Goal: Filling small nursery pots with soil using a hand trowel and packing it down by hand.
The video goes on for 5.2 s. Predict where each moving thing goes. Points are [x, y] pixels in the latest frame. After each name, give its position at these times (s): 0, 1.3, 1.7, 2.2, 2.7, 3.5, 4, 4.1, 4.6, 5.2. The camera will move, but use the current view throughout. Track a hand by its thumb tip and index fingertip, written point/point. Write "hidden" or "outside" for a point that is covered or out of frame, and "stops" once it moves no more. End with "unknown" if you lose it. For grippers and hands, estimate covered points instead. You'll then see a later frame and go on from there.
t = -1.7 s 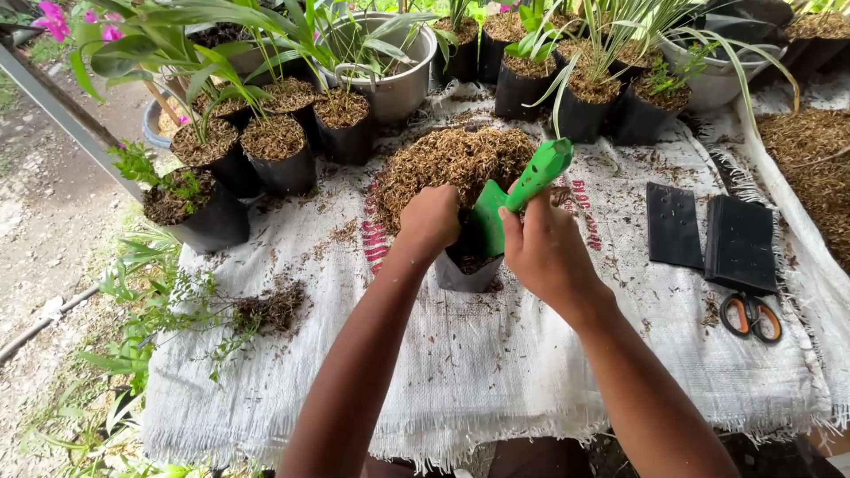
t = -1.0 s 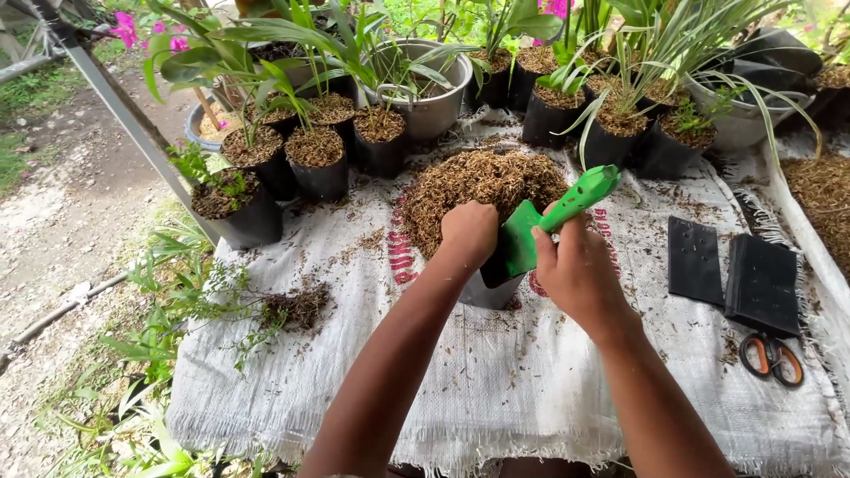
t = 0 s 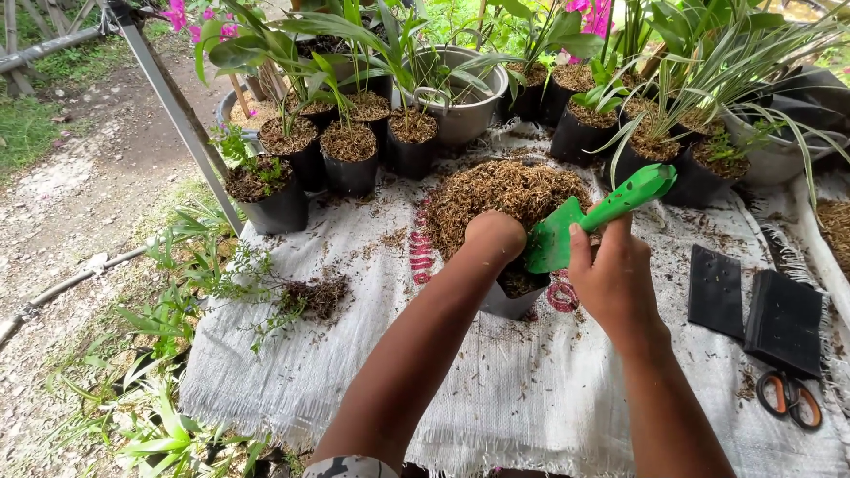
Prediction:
green hand trowel: [590, 220] [568, 232] [588, 225] [631, 212] [605, 222] [606, 224] [638, 220] [641, 219] [602, 221] [579, 233]
left hand: [509, 238]/[501, 247] [487, 251]/[485, 263] [486, 253]/[487, 258] [527, 275]/[532, 214] [509, 267]/[536, 217] [508, 273]/[533, 207] [520, 254]/[545, 210] [516, 254]/[547, 207] [486, 260]/[510, 202] [486, 245]/[494, 216]
right hand: [583, 226]/[600, 217] [559, 239]/[575, 228] [578, 229]/[595, 218] [621, 216]/[641, 200] [593, 233]/[608, 219] [600, 234]/[616, 210] [625, 228]/[648, 214] [626, 226]/[650, 210] [594, 232]/[607, 211] [569, 239]/[582, 222]

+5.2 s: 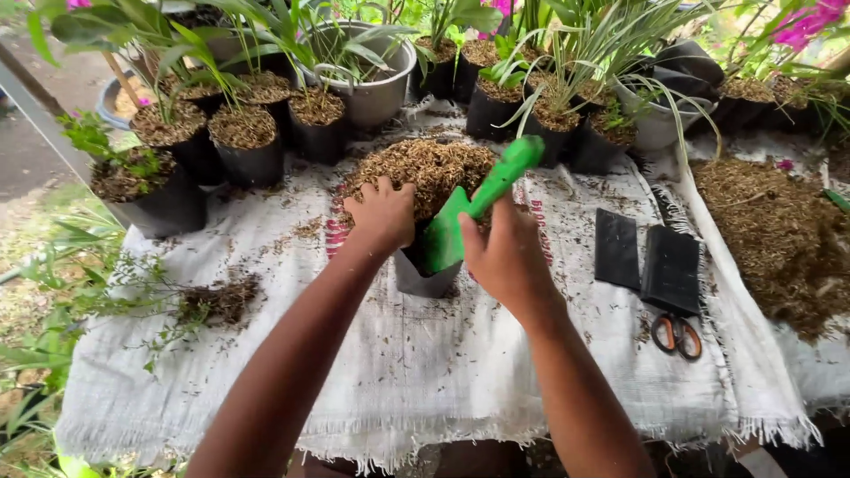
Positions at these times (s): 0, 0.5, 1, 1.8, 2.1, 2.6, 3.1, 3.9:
green hand trowel: [475, 207] [479, 214] [480, 216] [498, 206] [499, 207] [561, 185] [558, 223] [522, 225]
left hand: [400, 228]/[406, 197] [402, 228]/[408, 203] [395, 238]/[403, 207] [417, 232]/[418, 201] [407, 233]/[413, 204] [423, 225]/[422, 206] [403, 224]/[422, 214] [411, 224]/[420, 220]
right hand: [467, 214]/[477, 196] [473, 221]/[486, 206] [472, 223]/[485, 209] [490, 212]/[501, 199] [493, 213]/[503, 200] [553, 187]/[568, 179] [560, 221]/[574, 227] [518, 221]/[531, 231]

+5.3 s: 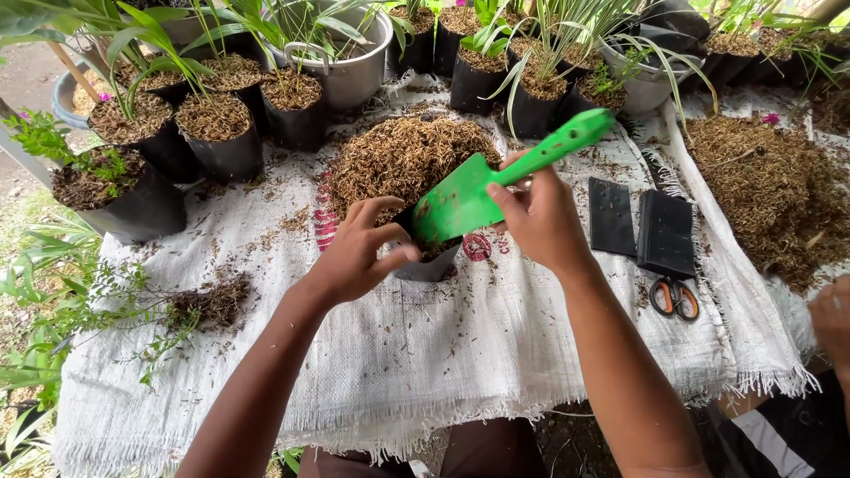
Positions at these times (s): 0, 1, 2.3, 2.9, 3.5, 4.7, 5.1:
green hand trowel: [502, 178] [496, 181] [514, 166] [512, 203] [525, 207] [510, 195] [526, 199]
left hand: [420, 254]/[409, 249] [431, 248]/[398, 245] [376, 204]/[408, 185] [396, 228]/[406, 186] [433, 283]/[412, 223] [405, 241]/[407, 191] [414, 254]/[417, 213]
right hand: [495, 188]/[506, 170] [489, 188]/[499, 173] [498, 163]/[516, 146] [480, 204]/[503, 170] [501, 205]/[537, 170] [489, 202]/[517, 169] [503, 202]/[524, 180]

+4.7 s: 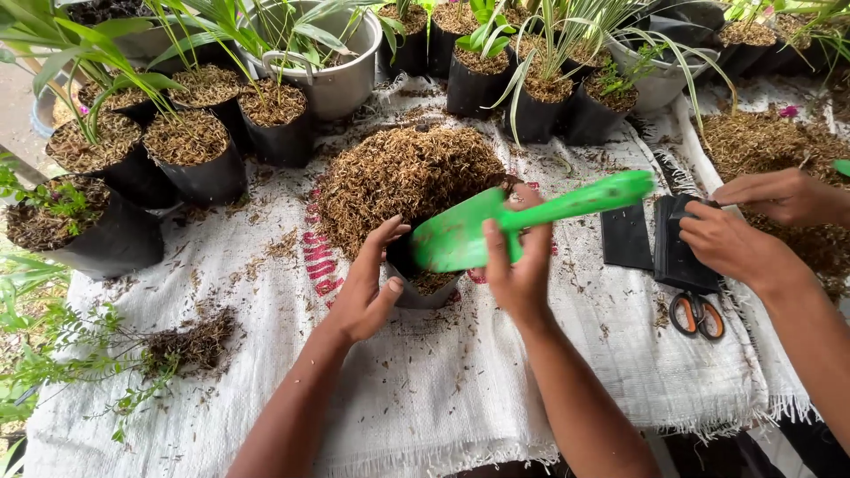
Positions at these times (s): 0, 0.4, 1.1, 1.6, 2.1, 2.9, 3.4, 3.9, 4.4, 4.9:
green hand trowel: [515, 219] [534, 224] [511, 237] [549, 229] [524, 233] [569, 208] [522, 202] [561, 197] [548, 220] [511, 226]
left hand: [399, 277]/[400, 217] [410, 290]/[412, 240] [395, 231]/[393, 215] [393, 237]/[393, 232] [395, 232]/[392, 226] [342, 213]/[365, 198] [349, 229]/[370, 228] [410, 287]/[408, 279] [421, 270]/[394, 273] [425, 265]/[397, 270]
right hand: [492, 227]/[522, 190] [508, 228]/[530, 202] [486, 236]/[503, 226] [522, 221]/[540, 215] [504, 230]/[521, 219] [571, 201]/[575, 202] [507, 204]/[527, 205] [557, 192]/[564, 191] [521, 225]/[541, 208] [498, 235]/[506, 217]

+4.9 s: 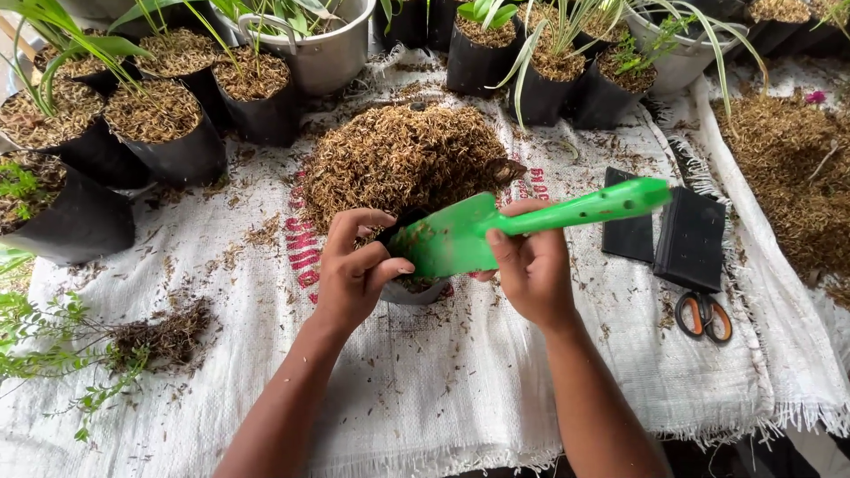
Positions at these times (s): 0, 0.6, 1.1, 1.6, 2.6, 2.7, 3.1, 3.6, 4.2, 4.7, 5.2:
green hand trowel: [511, 224] [517, 232] [521, 226] [525, 223] [535, 241] [537, 243] [548, 238] [543, 243] [526, 246] stops
left hand: [414, 265]/[384, 268] [363, 265]/[384, 249] [374, 274]/[391, 256] [378, 275]/[394, 255] [470, 299]/[428, 209] [467, 294]/[410, 225] [468, 299]/[402, 234] [420, 287]/[421, 247] [362, 261]/[409, 259] [400, 281]/[403, 229] [406, 266]/[402, 268]
right hand: [496, 235]/[506, 214] [500, 242]/[520, 207] [504, 233]/[523, 202] [507, 233]/[528, 202] [510, 245]/[529, 218] [511, 245]/[531, 217] [526, 240]/[551, 218] [521, 247]/[541, 226] [503, 247]/[522, 227] [496, 254]/[515, 236] [500, 245]/[525, 232]

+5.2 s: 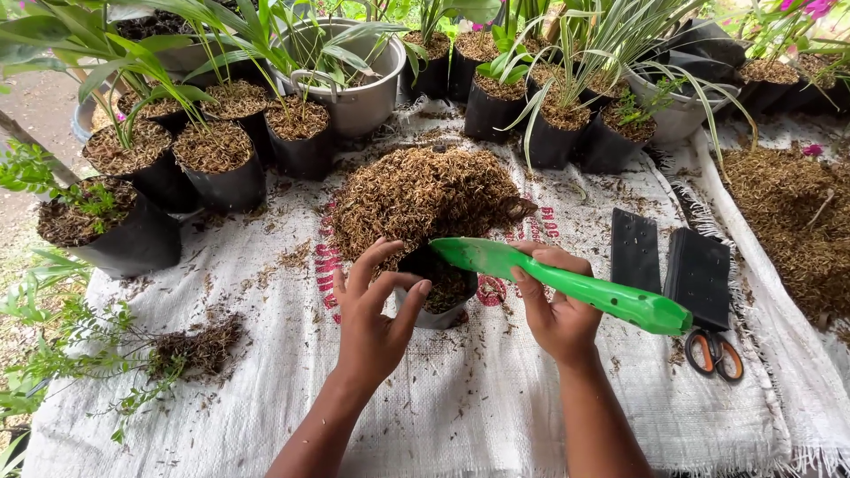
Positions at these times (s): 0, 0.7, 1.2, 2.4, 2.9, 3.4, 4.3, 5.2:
green hand trowel: [542, 274] [591, 234] [571, 233] [567, 234] [528, 255] [513, 252] [531, 235] [495, 246]
left hand: [428, 286]/[424, 288] [419, 282]/[426, 258] [399, 279]/[417, 292] [400, 280]/[419, 283] [423, 278]/[419, 272] [452, 286]/[425, 269] [456, 299]/[425, 288] [429, 242]/[413, 258]
right hand: [514, 269]/[537, 258] [598, 229]/[607, 230] [566, 228]/[574, 234] [573, 235]/[583, 227] [514, 256]/[527, 242] [500, 253]/[510, 238] [515, 237]/[525, 222] [487, 249]/[498, 233]

